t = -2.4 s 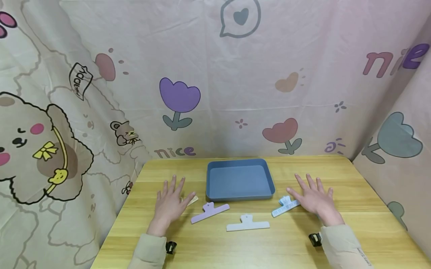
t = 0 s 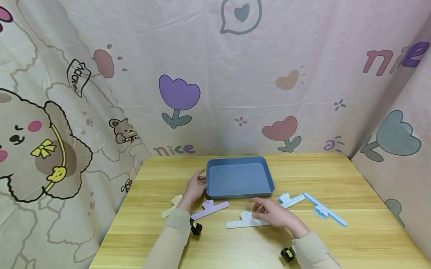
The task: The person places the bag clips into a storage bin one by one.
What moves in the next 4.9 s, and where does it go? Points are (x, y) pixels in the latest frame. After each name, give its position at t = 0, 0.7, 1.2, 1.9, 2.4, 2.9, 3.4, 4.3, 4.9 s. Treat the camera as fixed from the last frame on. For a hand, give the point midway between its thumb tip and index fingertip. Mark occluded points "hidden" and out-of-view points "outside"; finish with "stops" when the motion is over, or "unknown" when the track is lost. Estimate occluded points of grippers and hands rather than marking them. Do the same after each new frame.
white bag clip: (247, 222) (247, 222) (246, 225) (246, 235) (244, 227) (238, 199) (231, 179) (220, 177) (215, 181)
right hand: (247, 210) (245, 215) (244, 217) (244, 231) (245, 223) (241, 197) (234, 178) (222, 176) (216, 180)

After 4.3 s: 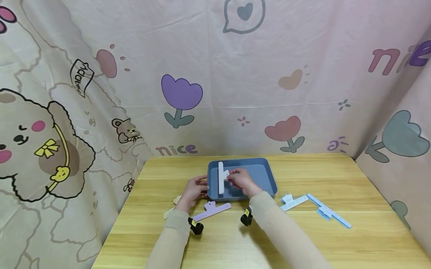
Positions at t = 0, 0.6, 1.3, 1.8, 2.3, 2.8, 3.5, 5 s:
white bag clip: (222, 177) (217, 181) stops
right hand: (224, 176) (218, 180) (218, 181) (232, 180) (262, 180) (282, 186) (289, 194) (286, 198)

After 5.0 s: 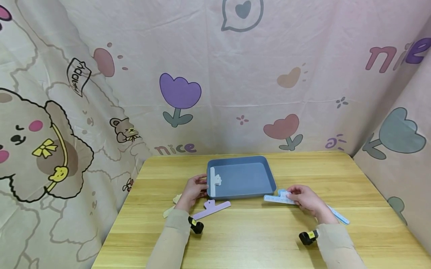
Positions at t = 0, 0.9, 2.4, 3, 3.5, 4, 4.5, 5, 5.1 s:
light blue bag clip with lettering: (283, 199) (273, 188) (250, 173) (235, 175) (227, 179) (224, 180) stops
right hand: (285, 195) (276, 187) (254, 171) (237, 173) (229, 176) (225, 179) (226, 178) (238, 181) (243, 181)

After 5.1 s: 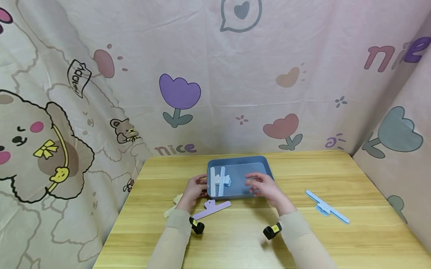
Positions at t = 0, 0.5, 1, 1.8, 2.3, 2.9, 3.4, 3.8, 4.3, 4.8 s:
sky blue bag clip: (326, 207) (326, 207) (326, 207) (326, 207) (324, 207) (330, 203) (330, 202) (327, 200) (319, 196) (305, 186)
right hand: (243, 181) (269, 187) (303, 195) (331, 211) (325, 209) (332, 208) (331, 207) (332, 205) (326, 199) (310, 186)

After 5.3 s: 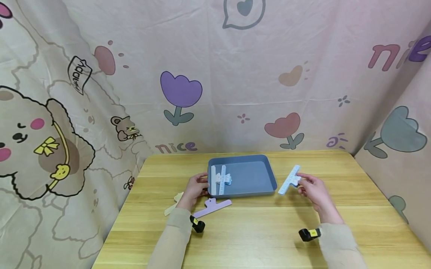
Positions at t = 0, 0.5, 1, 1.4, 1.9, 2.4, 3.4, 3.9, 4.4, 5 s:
sky blue bag clip: (291, 179) (276, 175) (263, 175) (255, 176) (249, 177) (242, 177) (232, 178) stops
right hand: (296, 179) (282, 174) (268, 173) (259, 173) (251, 175) (243, 175) (236, 175) (243, 173) (271, 169) (270, 173)

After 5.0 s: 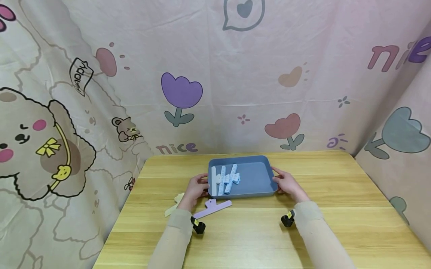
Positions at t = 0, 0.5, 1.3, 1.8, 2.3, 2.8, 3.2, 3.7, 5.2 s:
white bag clip: (215, 180) (216, 183) (216, 193) stops
light blue bag clip with lettering: (224, 180) (225, 183) (225, 193) stops
sky blue bag clip: (232, 179) (234, 181) (235, 191) stops
purple bag clip: (213, 208) (212, 210) (208, 221) (208, 223) (208, 223) (208, 223) (208, 224) (209, 225) (215, 197)
blue-gray storage tray: (242, 176) (244, 180) (246, 190) stops
left hand: (204, 181) (205, 183) (205, 194) (203, 199) (201, 208) (201, 213) (201, 217) (201, 221) (202, 196)
right hand: (270, 174) (273, 177) (276, 188) stops

